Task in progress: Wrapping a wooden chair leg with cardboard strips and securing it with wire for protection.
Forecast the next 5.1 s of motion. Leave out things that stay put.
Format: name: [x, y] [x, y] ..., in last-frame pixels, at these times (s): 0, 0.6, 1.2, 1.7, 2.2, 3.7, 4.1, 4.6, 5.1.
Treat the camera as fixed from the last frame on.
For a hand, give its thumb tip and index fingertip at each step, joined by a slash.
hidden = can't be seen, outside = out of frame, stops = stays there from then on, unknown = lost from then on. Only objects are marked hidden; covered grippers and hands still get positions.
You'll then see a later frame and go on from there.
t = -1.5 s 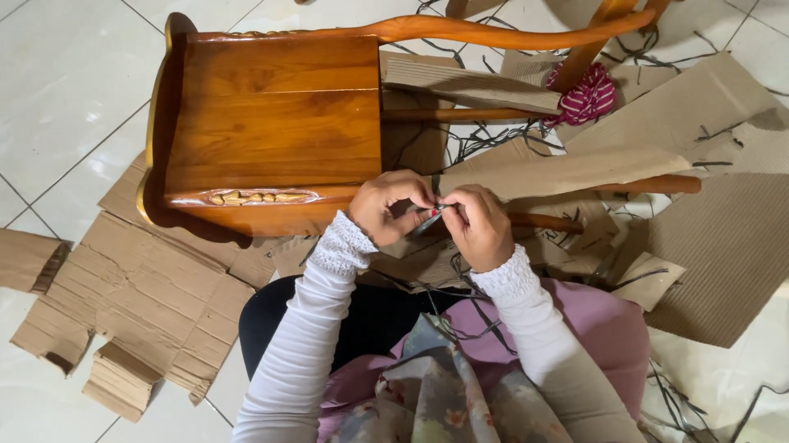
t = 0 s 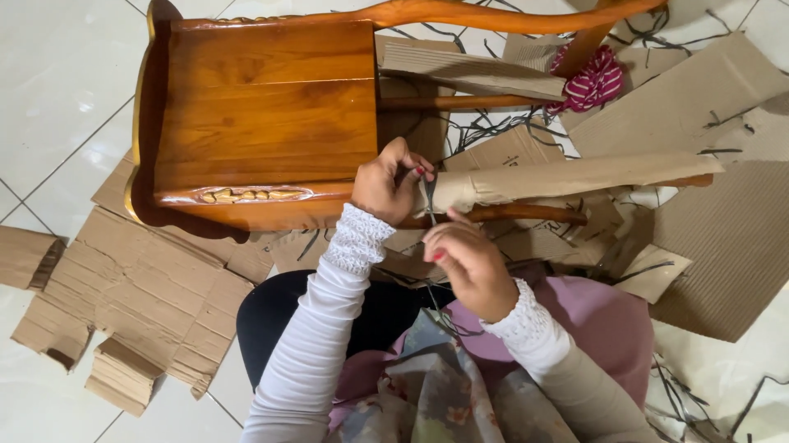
black plastic tying string: [429, 197] [434, 205] [463, 213] [449, 185] [441, 192] [437, 202] stops
black plastic tying string: hidden hidden hidden hidden hidden hidden hidden [448, 289] [455, 269]
left hand: [423, 168]/[418, 169] [418, 174]/[412, 167] [440, 209]/[436, 198] [431, 202]/[426, 214] [422, 215]/[416, 189] [417, 187]/[409, 192] [393, 228]/[400, 228] [432, 270]/[436, 265] [434, 277]/[432, 277]
right hand: [434, 254]/[432, 263] [428, 225]/[425, 249] [458, 236]/[461, 260] [442, 208]/[463, 171] [440, 200]/[435, 198] [441, 225]/[440, 231] [445, 248]/[446, 241] [456, 272]/[450, 273] [476, 268]/[484, 269]

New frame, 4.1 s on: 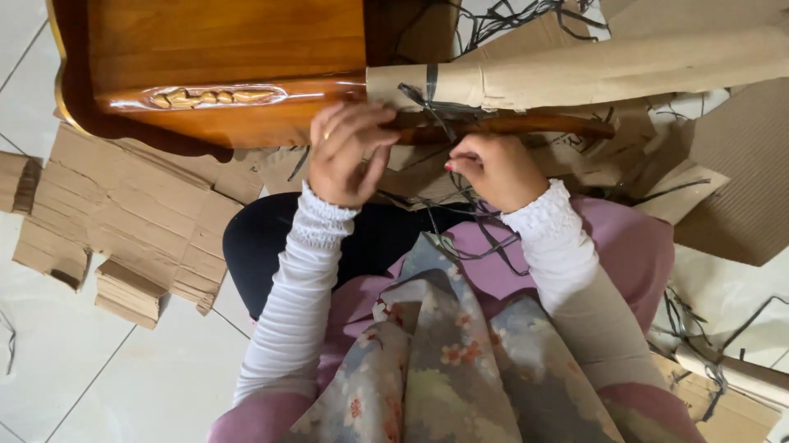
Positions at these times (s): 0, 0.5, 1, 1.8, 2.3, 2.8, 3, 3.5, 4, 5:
black plastic tying string: hidden [451, 210] [460, 188] [473, 213] [551, 74] [560, 93] [558, 87] [566, 67] [551, 92] [556, 100]
long folded cardboard wrap: [579, 71] [579, 71] [579, 71] [579, 71] [579, 71] [598, 68] [604, 68] [596, 70] [579, 77] [613, 74]
left hand: [387, 137]/[395, 137] [434, 189]/[439, 183] [436, 197]/[435, 197] [437, 238]/[442, 234] [479, 225]/[489, 195] [559, 101]/[581, 70] [553, 81]/[576, 63] [551, 45]/[552, 19] [553, 58]/[544, 56] [559, 78]/[600, 61]
right hand: [449, 164]/[451, 156] [461, 191]/[455, 193] [484, 186]/[492, 187] [478, 203]/[476, 206] [564, 104]/[557, 101] [567, 95]/[567, 88] [560, 105]/[560, 94] [591, 96]/[593, 83] [549, 148]/[548, 141] [540, 140]/[533, 137]

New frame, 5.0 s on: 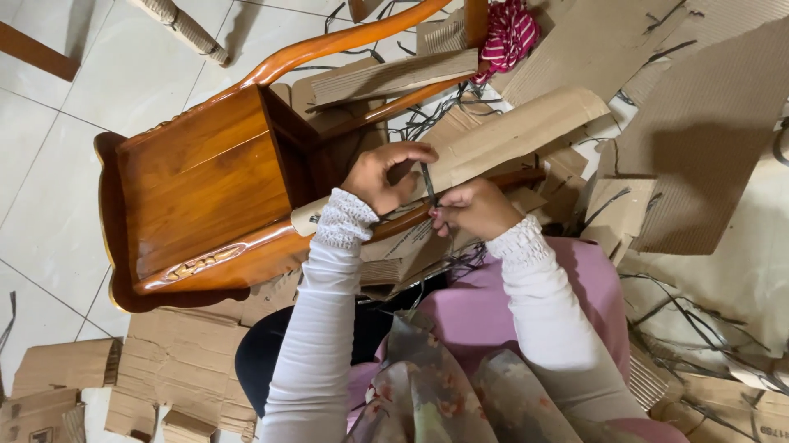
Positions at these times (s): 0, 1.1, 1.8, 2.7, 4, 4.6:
left hand: [419, 175]/[437, 156] [436, 188]/[431, 182] [445, 200]/[443, 186] [435, 183]/[431, 178] [419, 171]/[411, 158] [430, 173]/[430, 165]
right hand: [435, 217]/[434, 215] [440, 197]/[435, 216] [436, 182]/[445, 209] [458, 174]/[460, 171] [434, 182]/[434, 175] [430, 182]/[423, 178]

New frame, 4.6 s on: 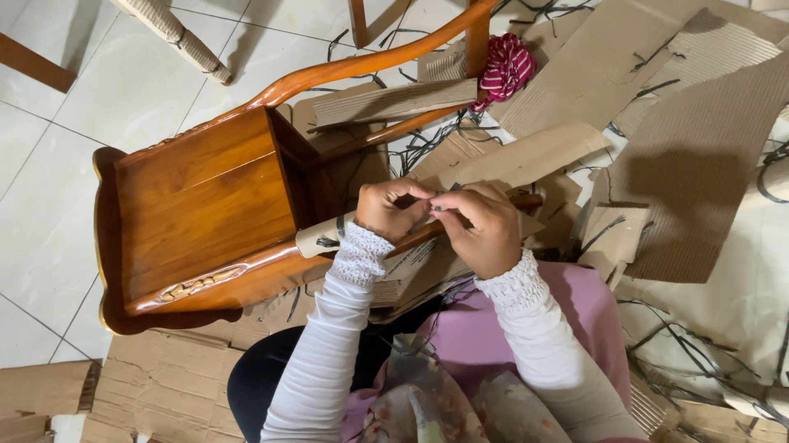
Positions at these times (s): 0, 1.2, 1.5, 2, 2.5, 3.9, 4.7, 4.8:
left hand: [435, 196]/[436, 189] [435, 191]/[430, 185] [430, 193]/[429, 184] [437, 210]/[434, 199] [431, 209]/[437, 210] [417, 175]/[416, 174] [418, 200]/[401, 195] [424, 194]/[414, 188]
right hand: [436, 205]/[431, 201] [438, 204]/[429, 205] [440, 211]/[435, 213] [435, 211]/[433, 204] [439, 208]/[434, 201] [442, 225]/[436, 235] [433, 235]/[428, 236] [434, 236]/[429, 237]

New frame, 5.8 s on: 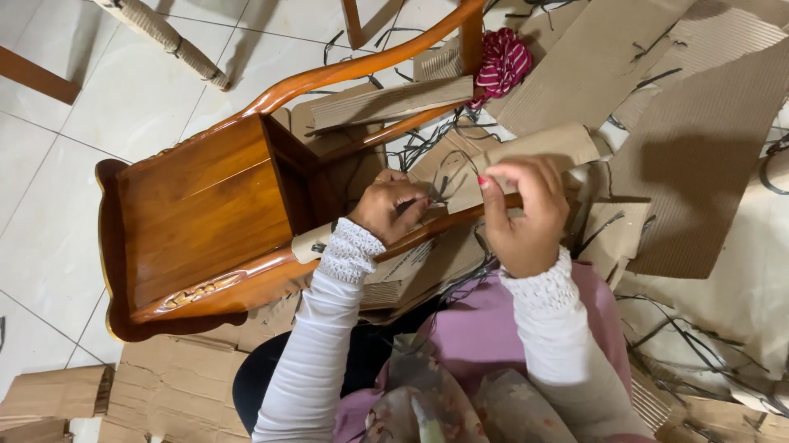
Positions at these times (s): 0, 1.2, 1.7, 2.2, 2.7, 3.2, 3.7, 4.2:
black plastic tying string: [450, 178] [437, 183] [445, 212] [445, 225] [440, 229] [440, 199] [440, 202] [445, 203]
left hand: [432, 204]/[430, 202] [427, 197]/[427, 195] [411, 197]/[411, 172] [421, 208]/[413, 169] [424, 210]/[413, 182] [423, 210]/[419, 182] [423, 212]/[426, 189] [428, 204]/[425, 200]
right hand: [482, 175]/[485, 168] [430, 211]/[431, 200] [431, 202]/[422, 199] [435, 199]/[425, 201] [424, 204]/[420, 204] [432, 211]/[425, 196] [439, 206]/[427, 194] [433, 205]/[439, 201]

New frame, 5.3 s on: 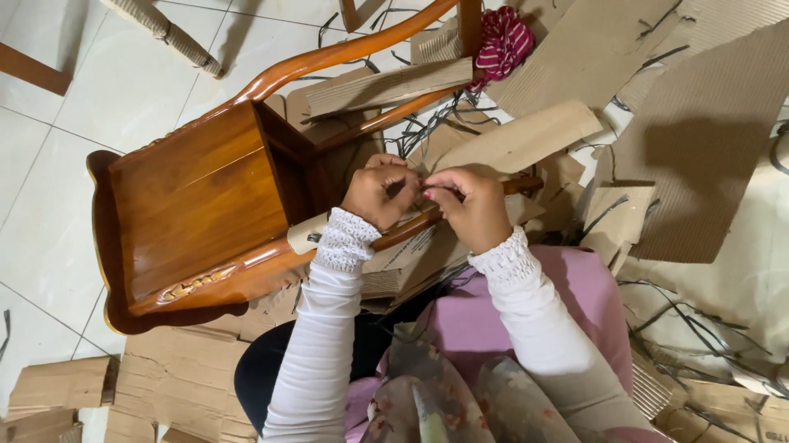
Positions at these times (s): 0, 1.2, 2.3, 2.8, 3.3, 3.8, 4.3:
black plastic tying string: [427, 182] [417, 186] [438, 216] [432, 223] [427, 212] [428, 213] [432, 207]
left hand: [416, 185]/[418, 189] [405, 182]/[409, 162] [415, 201]/[404, 159] [416, 201]/[397, 170] [415, 198]/[394, 173] [406, 182]/[389, 170] [420, 273]/[423, 276]
right hand: [432, 187]/[429, 178] [419, 190]/[414, 180] [429, 189]/[424, 196] [426, 197]/[418, 203] [426, 199]/[420, 201] [434, 214]/[431, 217] [451, 235]/[447, 235]

